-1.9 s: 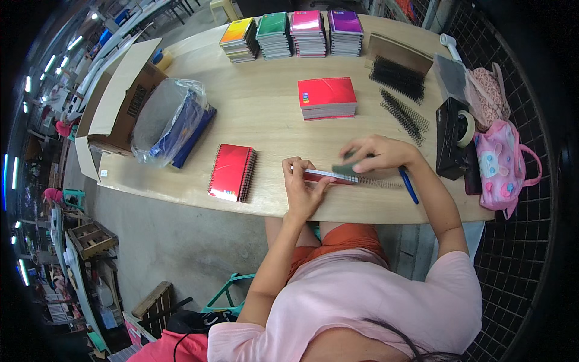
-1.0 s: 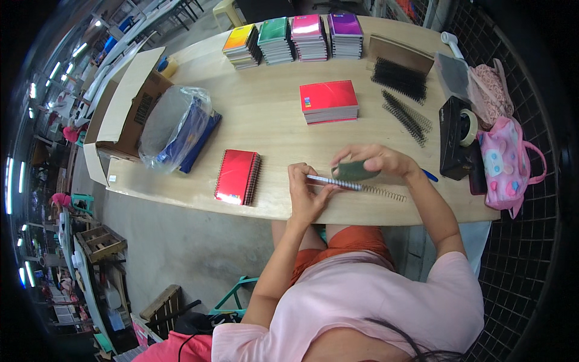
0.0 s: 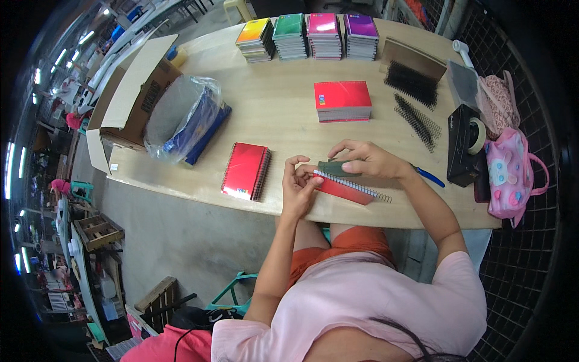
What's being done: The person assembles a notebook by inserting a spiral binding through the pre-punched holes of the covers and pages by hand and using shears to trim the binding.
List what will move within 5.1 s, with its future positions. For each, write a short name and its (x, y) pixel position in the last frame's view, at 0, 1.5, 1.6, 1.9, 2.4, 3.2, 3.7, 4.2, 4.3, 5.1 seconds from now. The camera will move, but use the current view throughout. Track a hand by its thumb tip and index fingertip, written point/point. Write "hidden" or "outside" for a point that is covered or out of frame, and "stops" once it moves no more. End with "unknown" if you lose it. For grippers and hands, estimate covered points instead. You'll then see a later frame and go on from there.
red notebook: (344, 188) (341, 196) (341, 198) (342, 196) (334, 180) (334, 209) (337, 209) (337, 213) (335, 208) (176, 109)
dark green rubber pad: (337, 168) (354, 148) stops
blue-handled cutters: (424, 175) (340, 159) (340, 163) (344, 172) (376, 164) (346, 168) (347, 171) (347, 170) (347, 172) (393, 141)
black spiral coil: (355, 186) (352, 183) (352, 185) (348, 180) (349, 164) (342, 199) (344, 197) (347, 201) (345, 194) (165, 100)
left hand: (322, 178)/(306, 158) (321, 181)/(301, 154) (322, 181)/(302, 155) (322, 178)/(299, 155) (357, 213)/(357, 199) (325, 185)/(324, 163) (326, 185)/(326, 166) (325, 183)/(320, 165) (323, 181)/(318, 164) (150, 115)/(142, 120)
right hand: (344, 168)/(333, 163) (346, 167)/(332, 159) (347, 170)/(333, 161) (353, 182)/(347, 167) (357, 179)/(367, 163) (356, 171)/(348, 155) (356, 174)/(354, 163) (358, 171)/(346, 155) (354, 177)/(349, 161) (385, 144)/(385, 119)

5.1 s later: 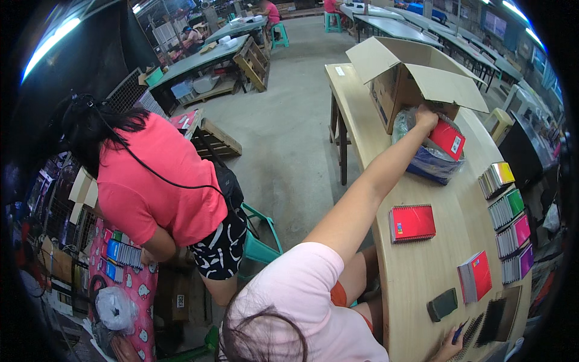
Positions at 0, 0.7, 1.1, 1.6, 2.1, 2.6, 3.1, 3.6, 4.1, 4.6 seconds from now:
red notebook: (447, 138) (436, 320) (423, 311) (443, 296) (459, 275) (438, 236) (437, 235) (446, 239) stops
red notebook: (480, 275) (480, 275) (480, 275) (480, 275) (480, 275) (480, 275) (480, 275) (480, 275) (485, 282) (435, 296)
blue-handled cutters: (458, 333) (459, 328) (462, 326) (458, 319) (451, 324) (455, 350) (458, 345) (465, 345) (475, 357) (475, 357)
black spiral coil: (452, 126) (435, 319) (445, 308) (457, 294) (457, 295) (431, 248) (430, 246) (440, 249) stops
left hand: (435, 112)/(427, 104) (462, 309)/(474, 302) (426, 302)/(442, 300) (446, 296)/(467, 281) (452, 264)/(460, 255) (428, 215)/(434, 210) (425, 218)/(431, 210) (441, 220)/(448, 209) (487, 264)/(483, 257) (426, 273)/(443, 278)
right hand: (451, 328)/(468, 321) (441, 331)/(450, 331) (444, 325)/(458, 318) (450, 317)/(463, 308) (444, 321)/(459, 314) (433, 354)/(444, 357) (430, 350)/(443, 354) (431, 344)/(451, 343) (455, 335)/(464, 333) (469, 344)/(471, 343)

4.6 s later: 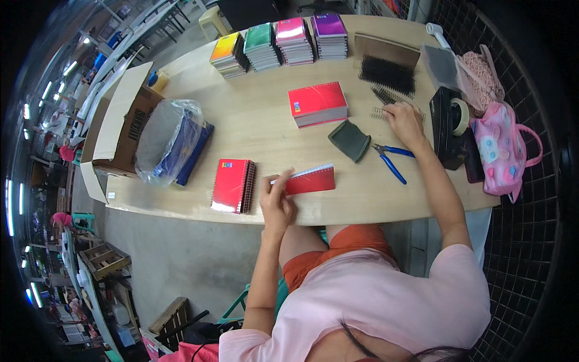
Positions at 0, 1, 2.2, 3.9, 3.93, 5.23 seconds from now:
red notebook: (307, 180) (314, 172) (313, 180) (323, 182) (323, 181) (325, 194)
dark green rubber pad: (349, 141) (349, 141) (348, 145) (315, 162) (316, 162) (301, 171)
blue-handled cutters: (391, 157) (391, 157) (391, 157) (391, 157) (391, 157) (351, 161)
black spiral coil: (389, 114) (356, 159) (363, 173) (341, 183) (341, 181) (332, 178)
left hand: (278, 191)/(286, 171) (302, 174)/(301, 171) (301, 179)/(299, 176) (298, 180)/(291, 173) (298, 180)/(290, 173) (300, 181)/(279, 160)
right hand: (386, 113)/(386, 110) (352, 155)/(346, 149) (355, 158)/(340, 143) (320, 169)/(319, 164) (320, 170)/(319, 165) (363, 162)/(360, 137)

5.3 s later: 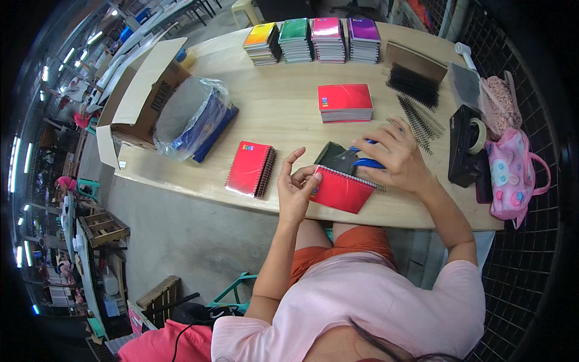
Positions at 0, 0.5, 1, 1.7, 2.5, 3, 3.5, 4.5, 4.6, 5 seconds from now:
red notebook: (342, 191) (341, 195) (334, 182) (349, 198) (337, 207) (336, 203) (337, 205) (196, 107) (184, 112) (232, 158)
blue-handled cutters: (364, 158) (348, 163) (377, 147) (373, 181) (348, 167) (352, 158) (348, 165) (399, 153) (392, 161) (365, 169)
black spiral coil: (351, 177) (349, 182) (344, 170) (358, 186) (345, 197) (346, 193) (348, 194) (193, 90) (179, 99) (217, 119)
left hand: (320, 173)/(302, 150) (319, 175)/(299, 150) (328, 193)/(311, 182) (346, 183)/(337, 164) (327, 181)/(326, 162) (323, 173)/(317, 155) (324, 174)/(318, 156) (168, 106)/(161, 105) (159, 110)/(152, 111) (208, 116)/(215, 110)
right hand: (369, 166)/(361, 141) (354, 172)/(343, 153) (365, 157)/(373, 142) (357, 193)/(367, 169) (359, 173)/(352, 156) (359, 168)/(349, 145) (358, 164)/(343, 151) (398, 163)/(397, 140) (394, 171)/(394, 151) (372, 178)/(369, 172)

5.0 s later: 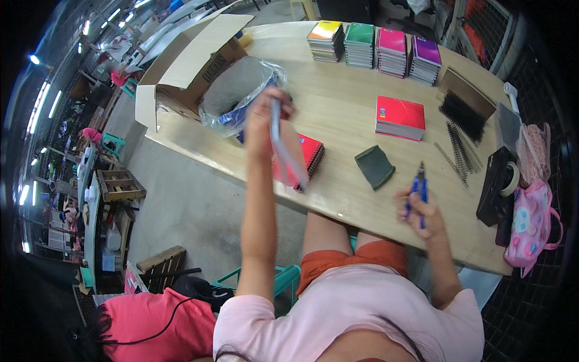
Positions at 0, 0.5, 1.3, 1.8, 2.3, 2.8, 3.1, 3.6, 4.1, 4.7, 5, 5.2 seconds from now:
red notebook: (288, 149) (381, 191) (294, 161) stops
red notebook: (400, 112) (400, 112) (400, 112) (400, 112) (390, 107) (369, 165) (375, 189) (376, 189) (377, 190) (377, 191) (377, 194) (380, 196)
dark green rubber pad: (375, 167) (375, 167) (375, 167) (378, 163) (414, 168) stops
blue-handled cutters: (419, 189) (418, 186) (440, 191) (462, 191) stops
black spiral coil: (269, 106) (359, 179) (305, 169) (281, 152) stops
black spiral coil: hidden hidden hidden hidden (447, 159) (444, 169) (419, 188) (417, 192) (427, 198) (429, 195) (422, 197) (421, 202)
left hand: (264, 101)/(273, 96) (361, 181)/(358, 152) (278, 149)/(279, 138) (365, 101)/(355, 89) (376, 100)/(366, 96) (337, 167)/(354, 148) (361, 185)/(362, 176) (365, 186)/(363, 181) (365, 187)/(363, 182) (364, 189)/(364, 185) (361, 194)/(364, 189) (362, 199)/(366, 195)
right hand: (411, 197)/(407, 191) (389, 191)/(405, 182) (430, 201)/(445, 182) (368, 189)/(375, 162) (434, 155)/(441, 145) (446, 167)/(443, 155) (418, 186)/(414, 175) (415, 190)/(412, 184) (409, 197)/(409, 190) (402, 198)/(407, 191) (403, 200)/(405, 188) (420, 185)/(408, 162)

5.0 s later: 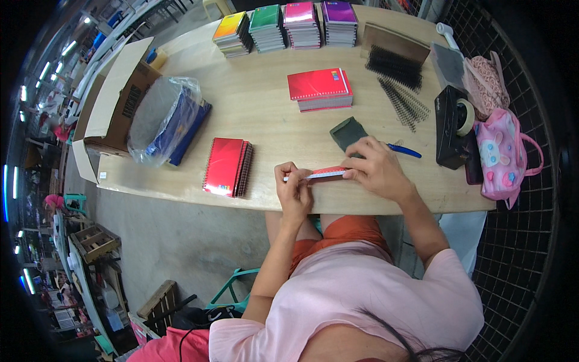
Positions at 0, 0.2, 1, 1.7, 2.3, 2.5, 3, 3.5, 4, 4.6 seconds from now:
dark green rubber pad: (349, 135) (351, 139) (347, 156) (323, 161) (312, 154) (311, 146) (321, 129) (331, 76) (342, 89) (342, 89)
blue-handled cutters: (400, 151) (400, 151) (400, 151) (400, 151) (400, 151) (400, 151) (400, 151) (400, 151) (400, 175) (375, 215)
black spiral coil: (371, 163) (372, 168) (359, 168) (343, 178) (331, 168) (331, 164) (328, 164) (329, 156) (339, 160) (318, 156)
left hand: (306, 178)/(307, 172) (309, 183)/(310, 178) (302, 172)/(302, 169) (293, 169)/(288, 164) (297, 170)/(284, 157) (297, 170)/(282, 156) (297, 171)/(280, 153) (297, 165)/(275, 146) (309, 160)/(287, 136) (296, 162)/(270, 145)
right hand: (351, 172)/(349, 159) (366, 151)/(345, 132) (348, 161)/(335, 156) (327, 164)/(319, 158) (315, 164)/(312, 154) (314, 157)/(309, 150) (324, 137)/(317, 127) (328, 93)/(327, 76) (402, 165)/(415, 145) (378, 150)/(388, 133)

